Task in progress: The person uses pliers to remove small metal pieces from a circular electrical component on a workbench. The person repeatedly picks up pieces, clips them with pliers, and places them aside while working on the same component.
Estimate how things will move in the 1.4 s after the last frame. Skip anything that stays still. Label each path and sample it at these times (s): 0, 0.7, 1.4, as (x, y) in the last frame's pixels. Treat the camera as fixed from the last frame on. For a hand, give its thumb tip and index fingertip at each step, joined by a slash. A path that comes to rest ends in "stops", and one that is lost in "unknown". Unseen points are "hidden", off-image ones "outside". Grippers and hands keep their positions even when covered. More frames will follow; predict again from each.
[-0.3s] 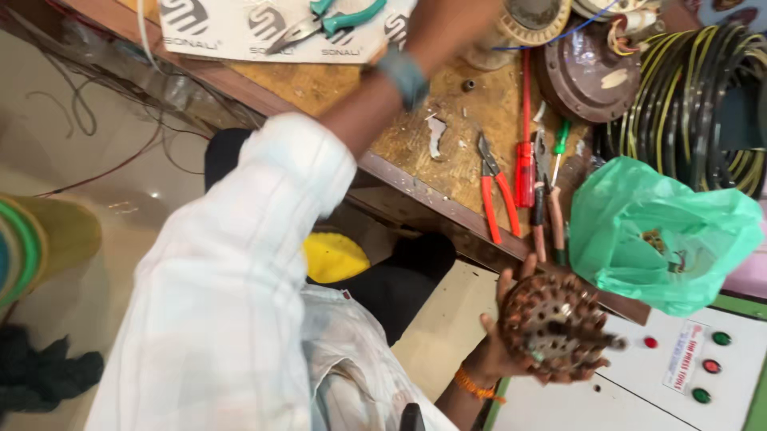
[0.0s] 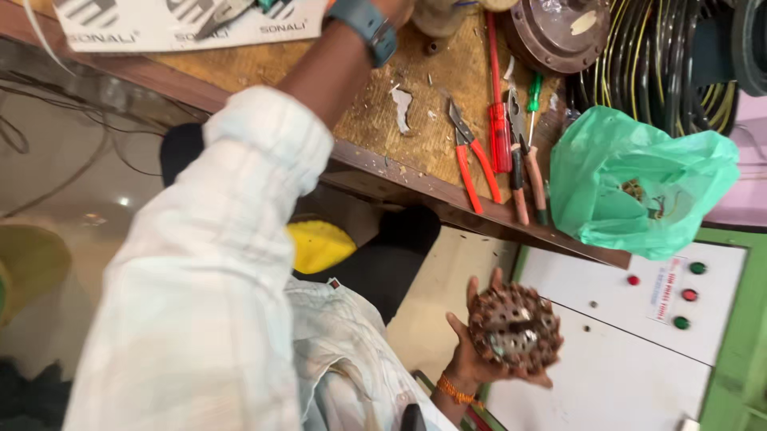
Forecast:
copper-wound fan stator with shaft: (514, 328) (653, 331) (458, 79)
white plastic spool stand with slotted round top: (453, 12) (391, 115) (354, 127)
left hand: (481, 29)/(465, 13) (373, 77)/(374, 39) (346, 229)/(347, 229)
right hand: (553, 390)/(538, 295) (701, 429)/(706, 254) (426, 162)/outside

